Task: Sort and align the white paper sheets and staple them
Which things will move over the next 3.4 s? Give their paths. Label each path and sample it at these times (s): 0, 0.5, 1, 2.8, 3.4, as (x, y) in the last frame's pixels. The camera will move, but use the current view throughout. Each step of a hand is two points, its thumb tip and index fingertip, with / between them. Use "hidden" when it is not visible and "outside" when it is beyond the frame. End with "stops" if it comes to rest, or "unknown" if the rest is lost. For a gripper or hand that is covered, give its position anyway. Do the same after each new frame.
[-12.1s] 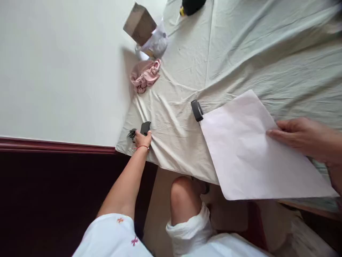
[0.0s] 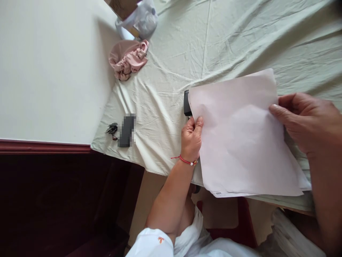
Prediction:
stack of white paper sheets: (240, 137) (215, 106) (234, 99) (255, 96) (248, 151)
left hand: (204, 116)/(205, 116) (171, 112)/(173, 108) (179, 112)/(178, 107) (193, 130)/(191, 126) (201, 146)/(202, 149)
right hand: (269, 108)/(269, 107) (273, 108)/(255, 106) (262, 121)/(267, 98) (276, 128)/(279, 109) (285, 130)/(274, 117)

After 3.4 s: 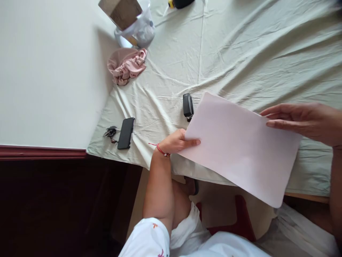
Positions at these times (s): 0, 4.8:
stack of white paper sheets: (242, 145) (231, 117)
left hand: (201, 143)/(201, 146) (187, 123)/(197, 124)

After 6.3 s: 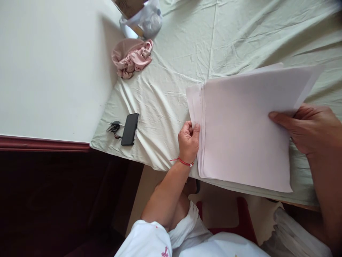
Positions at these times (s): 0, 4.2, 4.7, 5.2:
stack of white paper sheets: (245, 128) (237, 138) (238, 138) (242, 135)
left hand: (198, 123)/(196, 125) (205, 128)/(205, 124) (204, 127)/(205, 122) (206, 127)/(207, 128)

